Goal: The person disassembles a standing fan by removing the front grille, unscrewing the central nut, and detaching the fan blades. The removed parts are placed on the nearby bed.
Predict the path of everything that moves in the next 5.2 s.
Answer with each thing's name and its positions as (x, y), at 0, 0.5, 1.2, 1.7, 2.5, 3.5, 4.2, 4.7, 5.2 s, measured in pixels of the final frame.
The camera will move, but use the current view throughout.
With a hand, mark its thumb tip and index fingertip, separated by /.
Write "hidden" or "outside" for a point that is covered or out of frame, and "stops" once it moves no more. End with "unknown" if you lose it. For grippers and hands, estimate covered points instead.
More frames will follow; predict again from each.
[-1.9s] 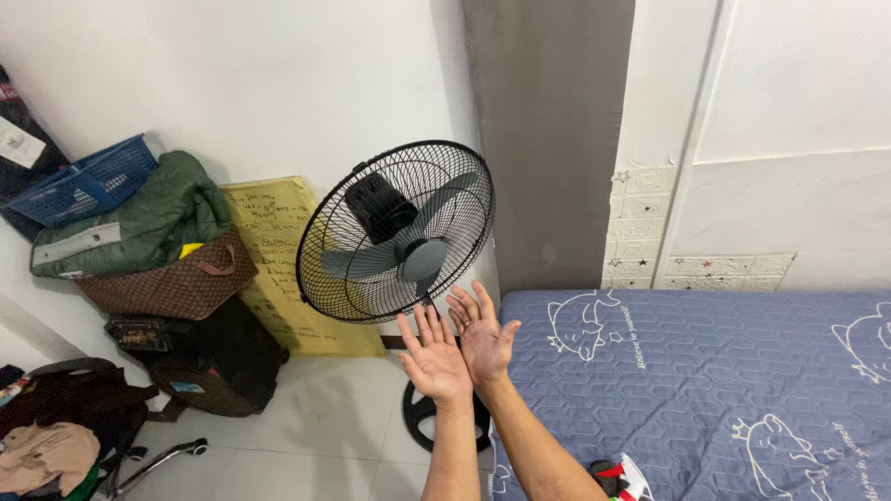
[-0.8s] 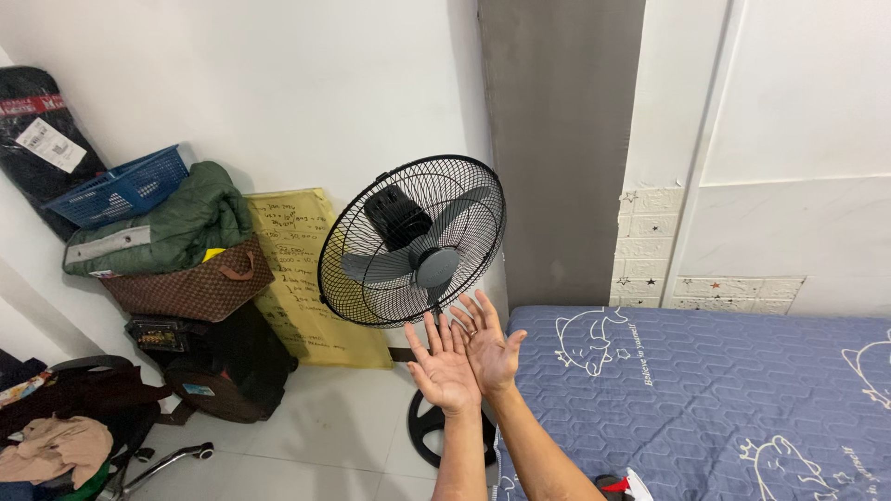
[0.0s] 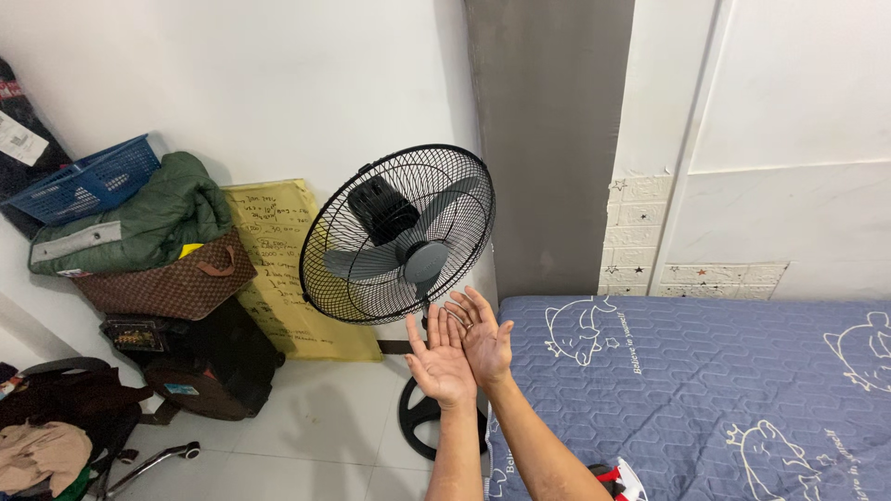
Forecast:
black wire front fan grille: (414, 249) (414, 249) (414, 249) (414, 249) (414, 249) (433, 202) (431, 221) (431, 217) (426, 225)
left hand: (402, 356)/(409, 313) (406, 349)/(414, 310) (405, 328)/(421, 297) (405, 321)/(416, 300) (353, 278)/(352, 271) (382, 157)/(379, 153) (315, 299)/(328, 300) (304, 272)/(312, 293) (301, 280)/(309, 297)
right hand: (514, 323)/(466, 290) (513, 319)/(470, 288) (483, 298)/(452, 281) (460, 297)/(441, 286) (415, 271)/(411, 247) (428, 205)/(434, 175) (386, 252)/(385, 229) (387, 251)/(388, 227) (383, 256)/(383, 232)

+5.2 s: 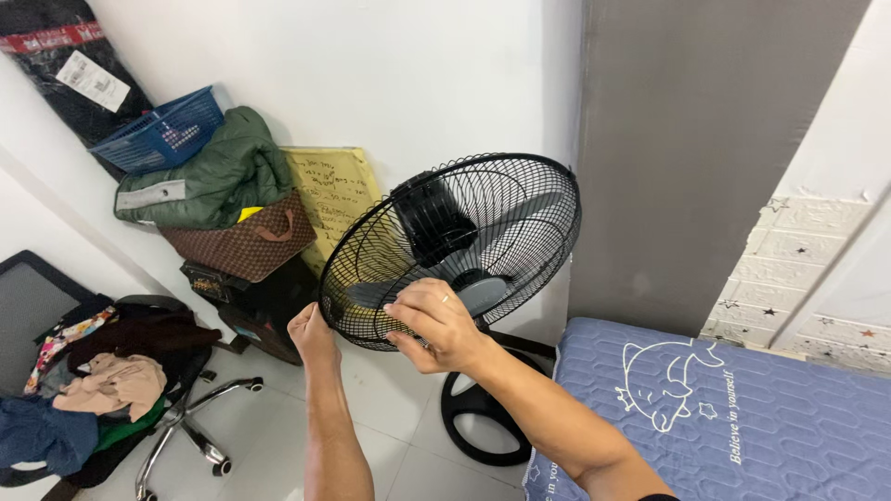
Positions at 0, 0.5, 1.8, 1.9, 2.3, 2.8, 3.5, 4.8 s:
black wire front fan grille: (466, 276) (466, 277) (429, 283) (429, 284) (423, 282) (444, 286) (443, 284) (442, 291)
left hand: (320, 296)/(325, 320) (317, 296)/(319, 319) (554, 175)/(543, 173) (552, 178)/(542, 173) (551, 184)/(551, 178) (596, 280)/(589, 270) (361, 348)/(376, 328) (416, 321)/(422, 317)
right hand: (389, 336)/(389, 311) (386, 335)/(382, 314) (519, 264)/(560, 198) (518, 266)/(560, 198) (518, 266)/(560, 203) (534, 258)/(564, 204) (573, 244)/(564, 231) (579, 245)/(542, 245)

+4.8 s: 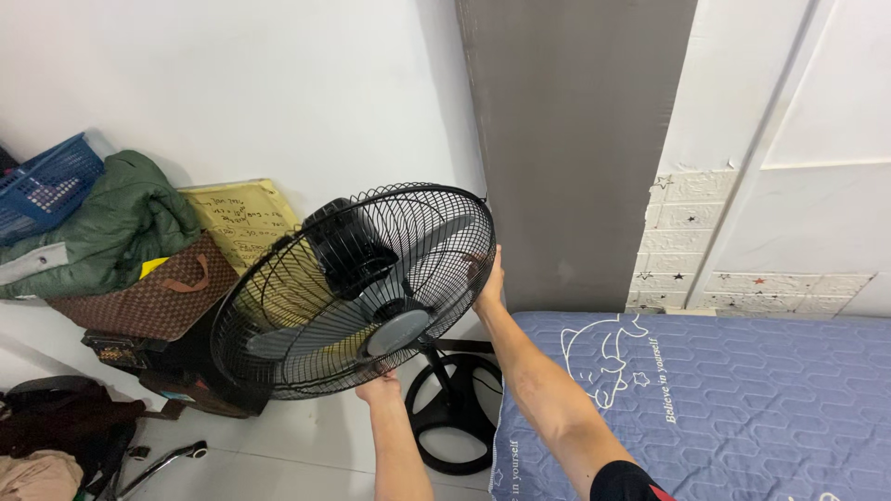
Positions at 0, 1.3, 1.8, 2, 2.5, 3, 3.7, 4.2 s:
black wire front fan grille: (379, 313) (387, 303) (384, 304) (384, 302) (391, 302) (400, 314) (497, 340) (617, 345)
left hand: (359, 350)/(364, 343) (329, 372)/(347, 349) (278, 400)/(278, 375) (270, 398)/(262, 372) (283, 396)/(261, 384) (304, 407)/(288, 389) (401, 427)/(400, 393) (494, 375)/(492, 345)
right hand: (505, 242)/(471, 249) (509, 247)/(491, 247) (489, 251)/(497, 224) (482, 254)/(499, 221) (475, 254)/(503, 217) (483, 264)/(509, 222) (610, 293)/(600, 257) (797, 306)/(755, 263)

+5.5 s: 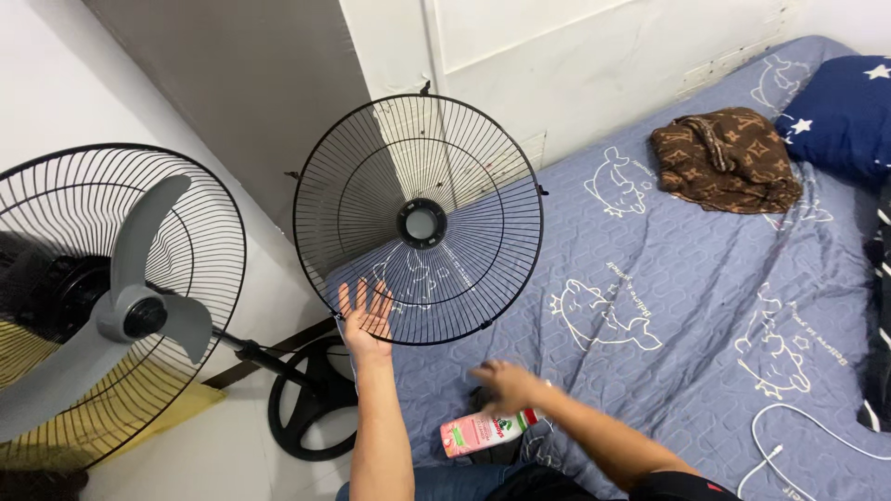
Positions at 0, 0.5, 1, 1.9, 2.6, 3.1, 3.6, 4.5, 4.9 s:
black wire front fan grille: (419, 221) (425, 228) (433, 244) (475, 254) (478, 226) stops
pink and white spray bottle: (487, 430) (486, 423) (505, 410) (471, 221) (468, 220) (441, 227) (462, 217) stops
dark cleaning cloth: (490, 404) (490, 404) (490, 404) (490, 404) (500, 425) (495, 411) (492, 417) (435, 231) (454, 225)
left hand: (360, 307)/(344, 283) (373, 310)/(356, 291) (385, 314)/(371, 299) (425, 303)/(418, 302) (495, 405)/(498, 399) (488, 389)/(498, 387) (480, 376)/(486, 374) (402, 315)/(385, 297) (274, 315)/(263, 314)
right hand: (487, 414)/(470, 368) (502, 445)/(480, 403) (522, 425)/(509, 392) (470, 233)/(482, 214) (479, 226)/(465, 213) (446, 234)/(429, 220) (499, 394)/(498, 376) (445, 237)/(457, 228) (383, 245)/(384, 233)

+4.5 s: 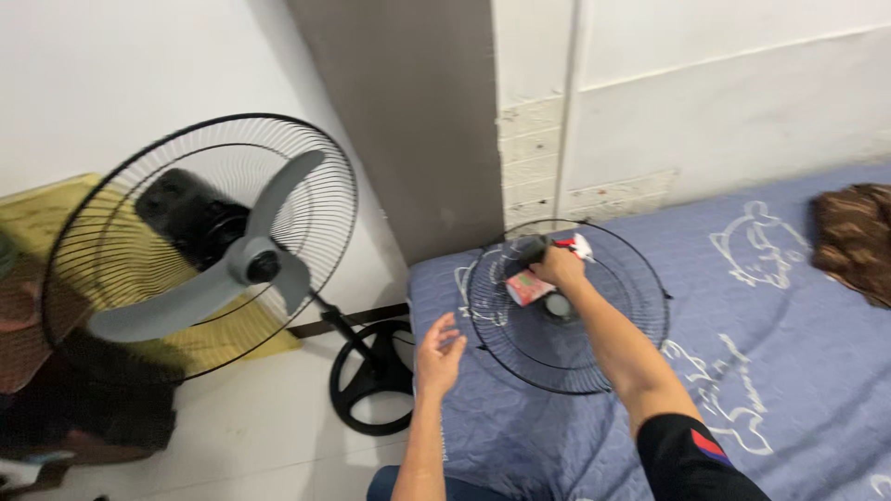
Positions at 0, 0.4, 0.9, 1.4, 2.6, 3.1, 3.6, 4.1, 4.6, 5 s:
dark cleaning cloth: (522, 256) (546, 258) stops
gray three-blade fan propeller: (253, 260) (253, 260) (253, 260) (290, 257) (293, 265) (292, 269) (292, 268) stops
black central fan nut: (262, 266) (262, 266) (262, 266) (262, 266) (303, 272) stops
left hand: (464, 340)/(451, 316) (345, 309)/(336, 304) (307, 289)/(302, 287) (311, 276)/(306, 286) (297, 268)/(325, 276) (289, 279)/(321, 280) (288, 279)/(321, 278) (291, 277)/(323, 273) (320, 294)/(334, 310) (305, 275)/(328, 279)
right hand: (530, 267)/(545, 260) (464, 261)/(468, 249) (342, 275)/(344, 255) (333, 283)/(335, 263) (331, 279)/(321, 264) (330, 279)/(319, 263) (329, 277)/(319, 263) (326, 279)/(321, 268) (323, 269)/(323, 264) (325, 269)/(325, 265)

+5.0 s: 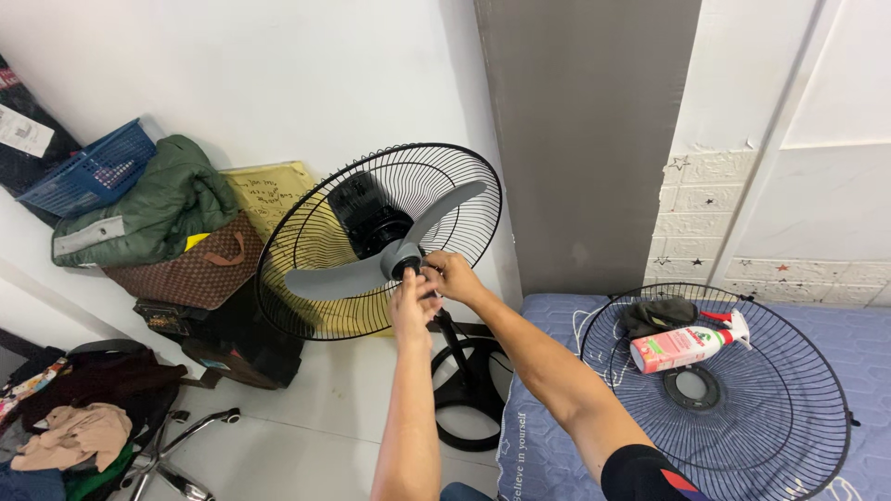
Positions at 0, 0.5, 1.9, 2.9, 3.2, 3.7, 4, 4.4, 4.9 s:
left hand: (407, 274)/(425, 281) (402, 264)/(421, 277) (393, 267)/(414, 281) (393, 275)/(418, 289) (386, 293)/(369, 275) (377, 286)/(368, 262) (373, 273)/(375, 251) (374, 275)/(379, 257) (375, 272)/(379, 258)
right hand: (425, 271)/(426, 267) (423, 269)/(427, 268) (420, 269)/(426, 266) (423, 267)/(429, 258) (418, 279)/(429, 295) (390, 280)/(417, 284) (395, 279)/(422, 278) (395, 280)/(424, 272) (396, 279)/(424, 269)

